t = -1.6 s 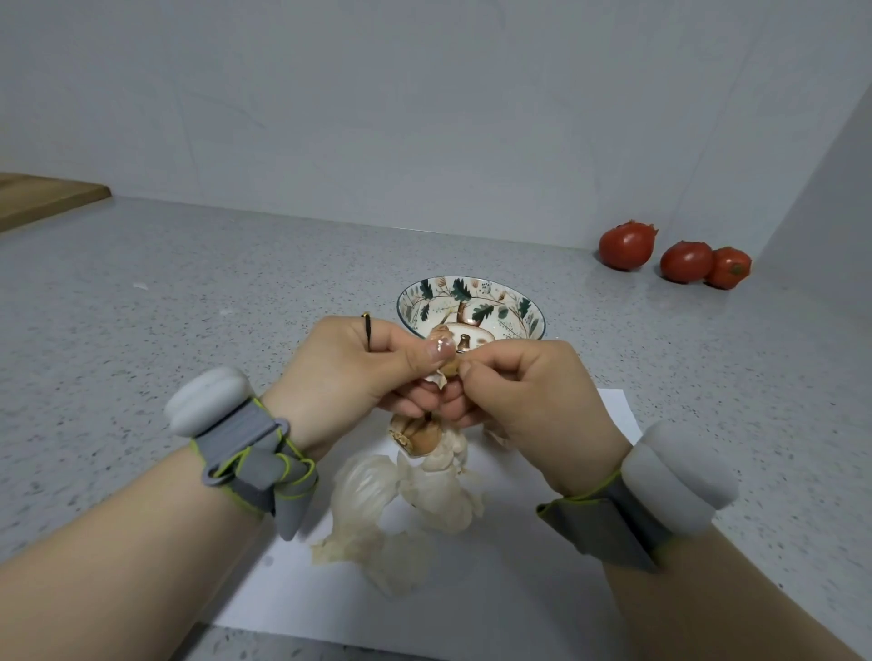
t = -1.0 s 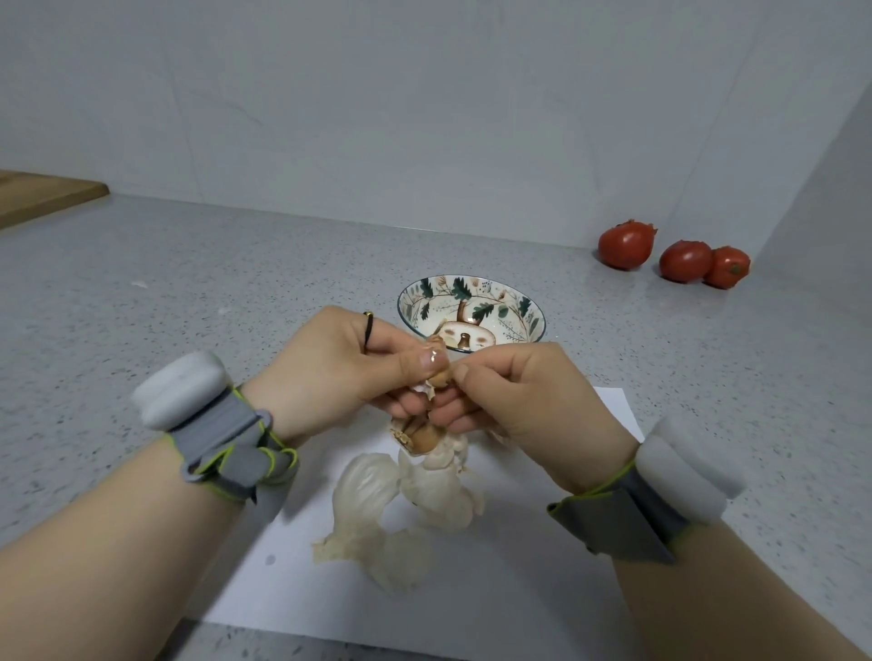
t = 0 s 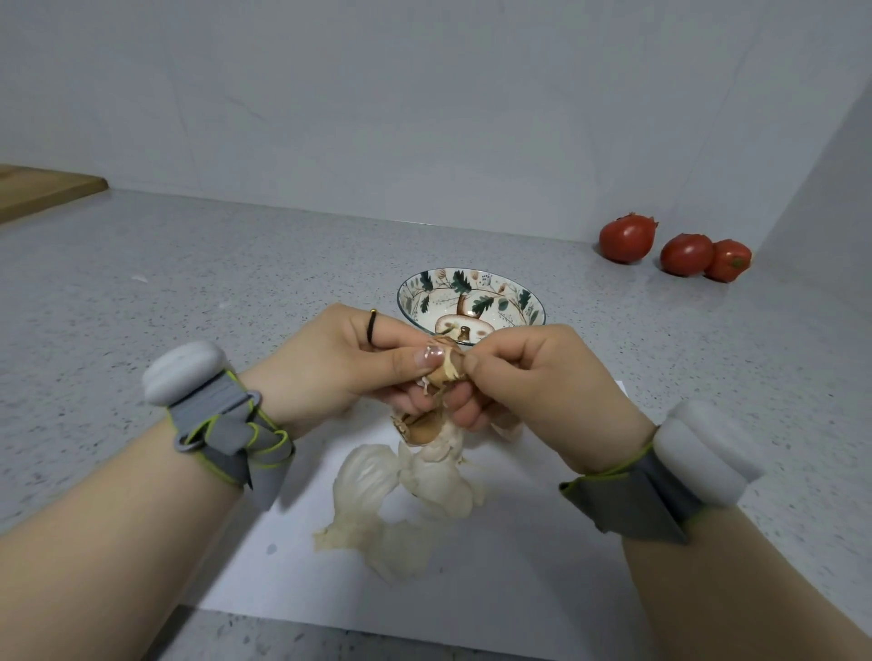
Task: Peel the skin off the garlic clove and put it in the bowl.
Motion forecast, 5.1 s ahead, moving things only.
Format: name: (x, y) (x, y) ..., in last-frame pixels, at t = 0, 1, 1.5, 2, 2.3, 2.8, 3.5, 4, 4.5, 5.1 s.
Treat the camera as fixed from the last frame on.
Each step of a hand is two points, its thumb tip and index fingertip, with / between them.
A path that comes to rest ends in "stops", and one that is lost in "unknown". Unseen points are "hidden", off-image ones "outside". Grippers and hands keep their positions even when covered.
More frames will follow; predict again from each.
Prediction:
small garlic clove: (447, 367) (445, 329) (440, 356) (448, 368) (455, 369) (447, 323) (452, 326) (448, 330) (446, 320) (408, 293)
left hand: (478, 375)/(469, 366) (430, 333)/(454, 346) (447, 376)/(453, 334) (452, 380)/(455, 353) (468, 389)/(478, 360) (437, 339)/(441, 321) (450, 353)/(457, 321) (465, 347)/(447, 331) (446, 347)/(467, 317) (418, 300)/(420, 281)
right hand: (457, 366)/(452, 398) (484, 340)/(484, 368) (442, 355)/(436, 353) (448, 358)/(436, 365) (456, 350)/(459, 362) (494, 334)/(500, 323) (442, 335)/(432, 310) (453, 337)/(442, 328) (487, 305)/(484, 310) (458, 357)/(454, 377)

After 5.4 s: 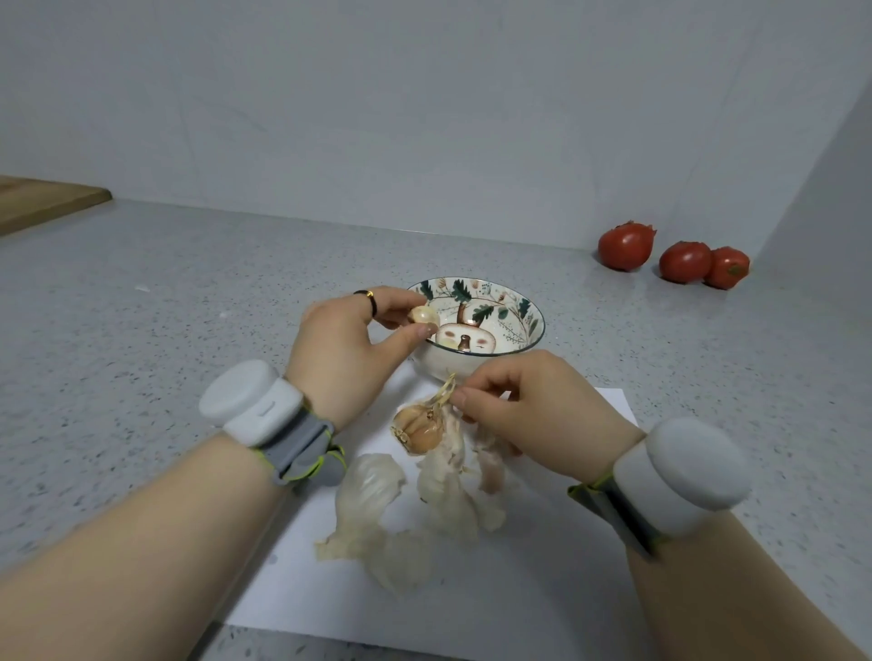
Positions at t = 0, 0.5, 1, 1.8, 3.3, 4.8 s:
partial garlic bulb: (422, 427) (422, 427) (430, 427) (445, 388) (416, 392) (430, 422)
slender garlic clove: hidden hidden hidden hidden (463, 390) (473, 334)
left hand: (441, 321)/(443, 295) (381, 322)/(378, 317) (445, 395)/(457, 368) (447, 399)/(475, 308) (436, 380)/(423, 384) (480, 351)/(458, 330)
right hand: (443, 388)/(454, 415) (445, 388)/(471, 404) (433, 415)/(459, 429) (461, 355)/(465, 385) (438, 401)/(438, 385) (484, 340)/(464, 336)

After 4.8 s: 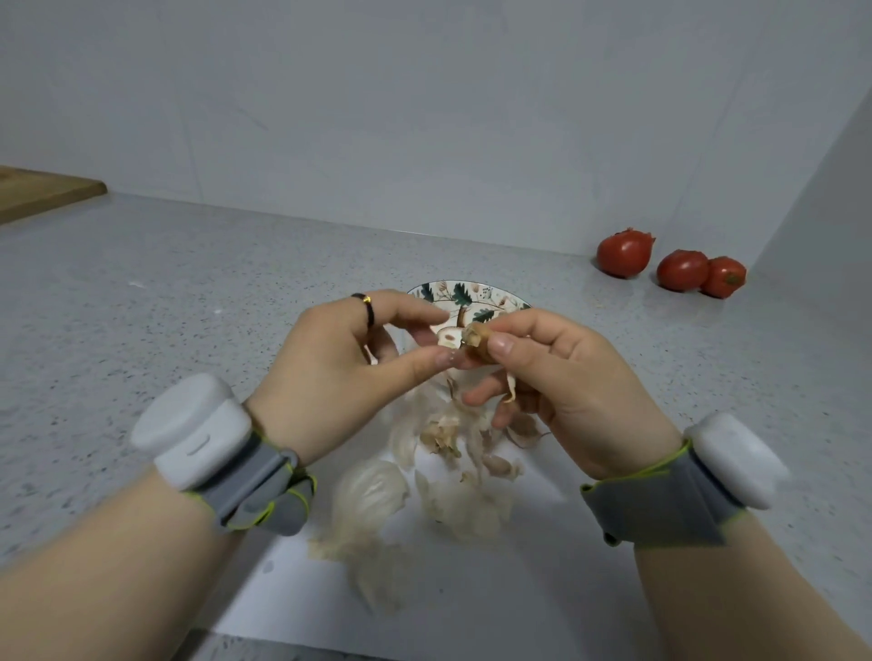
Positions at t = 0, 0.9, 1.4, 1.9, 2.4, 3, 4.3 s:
slender garlic clove: (478, 339) (466, 372) (460, 354) (473, 329) (462, 354) (457, 351) (467, 353)
left hand: (486, 358)/(464, 335) (448, 397)/(439, 386) (473, 376)/(441, 361) (473, 354)/(478, 370) (485, 371)/(483, 346) (452, 352)/(467, 345) (458, 353)/(455, 359)
right hand: (489, 346)/(469, 341) (454, 386)/(431, 380) (446, 371)/(436, 373) (489, 333)/(457, 345) (459, 337)/(458, 373) (460, 351)/(447, 349) (435, 371)/(456, 349)

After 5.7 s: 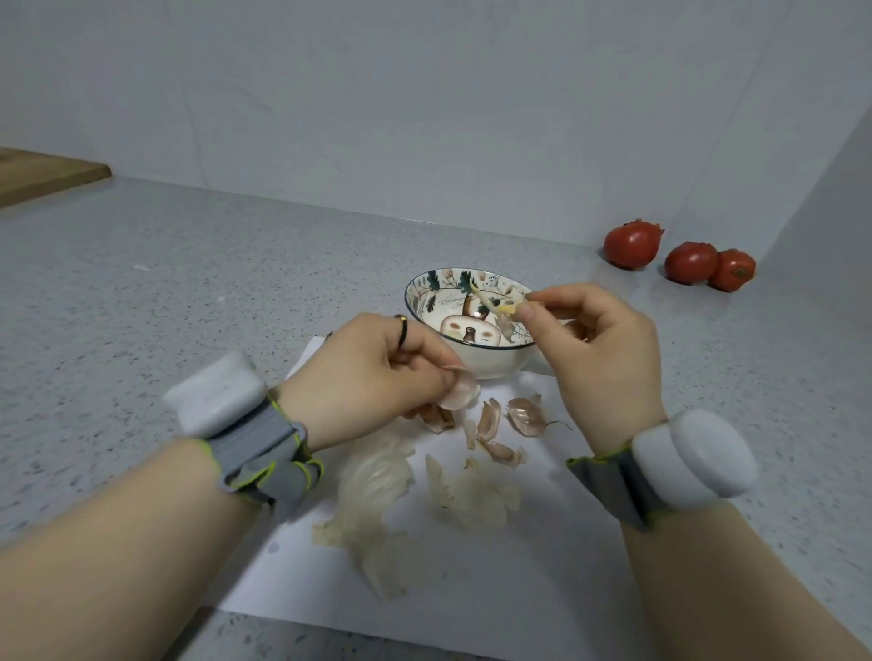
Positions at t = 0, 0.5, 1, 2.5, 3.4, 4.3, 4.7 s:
partial garlic bulb: (437, 416) (437, 416) (437, 416) (444, 409) (463, 370) (476, 348) (459, 327)
slender garlic clove: (507, 309) (468, 323) (515, 309) hidden hidden hidden hidden
left hand: (456, 379)/(470, 383) (480, 343)/(468, 342) (444, 341)/(453, 339) (454, 414)/(454, 378) (463, 364)/(466, 364) (512, 388)/(486, 353) (458, 330)/(457, 347)
right hand: (512, 298)/(517, 295) (467, 326)/(472, 326) (513, 303)/(515, 289) (500, 322)/(488, 329) (466, 377)/(472, 354) (488, 348)/(458, 333) (521, 346)/(488, 359)

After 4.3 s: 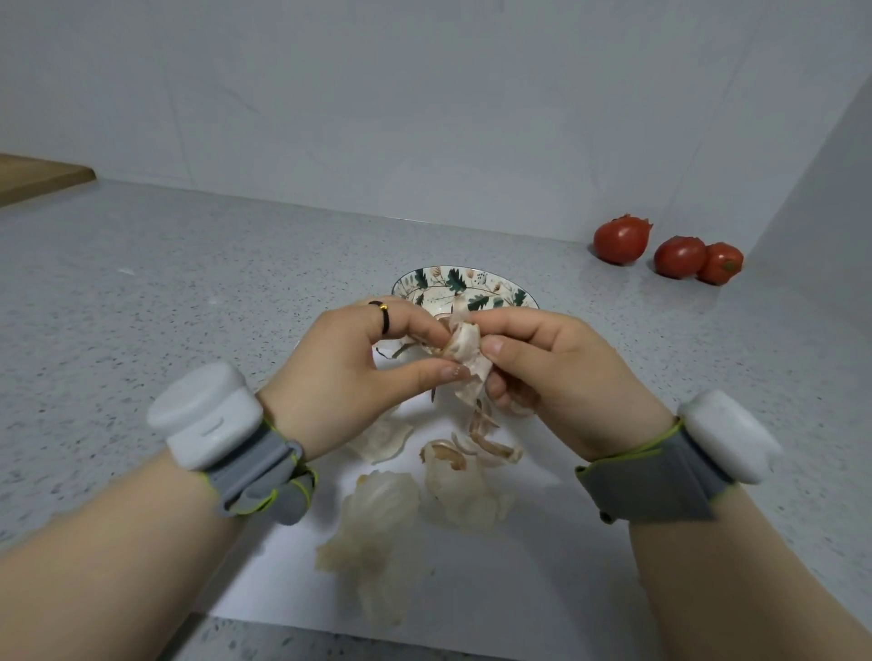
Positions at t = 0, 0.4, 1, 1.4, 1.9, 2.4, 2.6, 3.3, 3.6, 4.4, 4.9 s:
partial garlic bulb: (461, 345) (443, 325) (456, 334) (456, 342) (452, 353) (451, 341) (452, 353) (448, 344) (452, 428) (444, 436) (444, 436)
slender garlic clove: hidden hidden hidden hidden hidden hidden hidden (478, 338) (508, 307) (464, 332) (465, 333)
left hand: (497, 384)/(470, 349) (442, 328)/(441, 344) (453, 347)/(469, 372) (476, 348)/(463, 375) (466, 351)/(422, 387) (457, 342)/(425, 387) (473, 343)/(427, 393) (473, 349)/(447, 396) (472, 432)/(439, 451) (464, 345)/(470, 280) (447, 336)/(462, 329)
right hand: (474, 345)/(442, 331) (507, 343)/(474, 356) (448, 363)/(466, 374) (443, 369)/(444, 357) (439, 370)/(413, 338) (430, 375)/(424, 316) (411, 384)/(421, 331) (458, 351)/(432, 311) (492, 315)/(495, 301) (464, 325)/(445, 337) (453, 342)/(455, 332)

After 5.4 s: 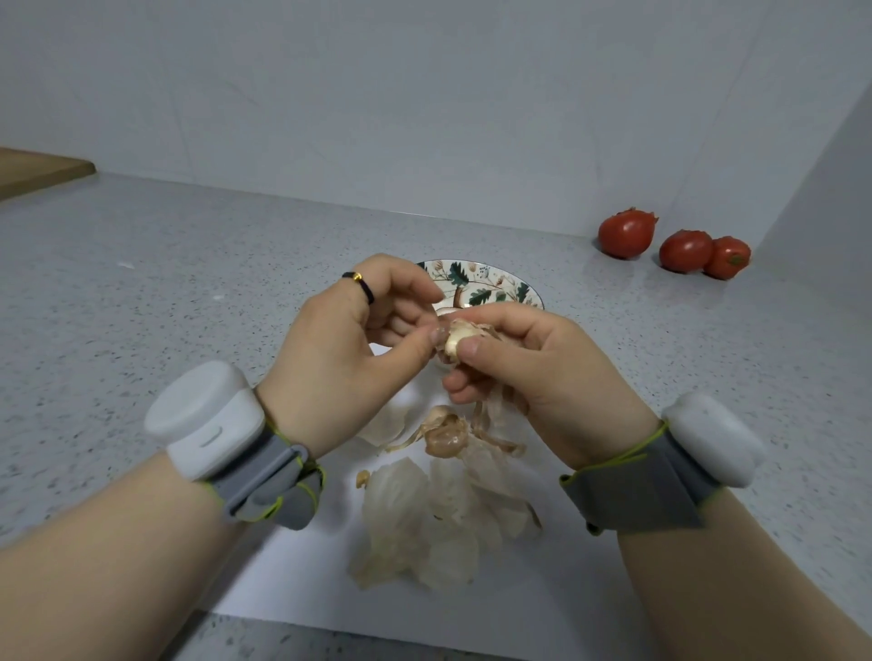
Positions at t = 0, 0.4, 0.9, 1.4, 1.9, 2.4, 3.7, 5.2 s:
slender garlic clove: (463, 339) (469, 334) (457, 339) (449, 319) (454, 325) (462, 332) (472, 305) (523, 288)
left hand: (452, 333)/(463, 300) (439, 325)/(456, 299) (459, 347)/(477, 317) (453, 341)/(447, 309) (463, 379)/(443, 346) (452, 340)/(455, 343) (411, 314)/(413, 289) (482, 413)/(493, 421)
right hand: (444, 346)/(434, 330) (459, 343)/(464, 328) (459, 343)/(451, 343) (445, 340)/(453, 329) (449, 340)/(443, 337) (429, 357)/(444, 345) (463, 313)/(457, 288) (521, 289)/(518, 269)

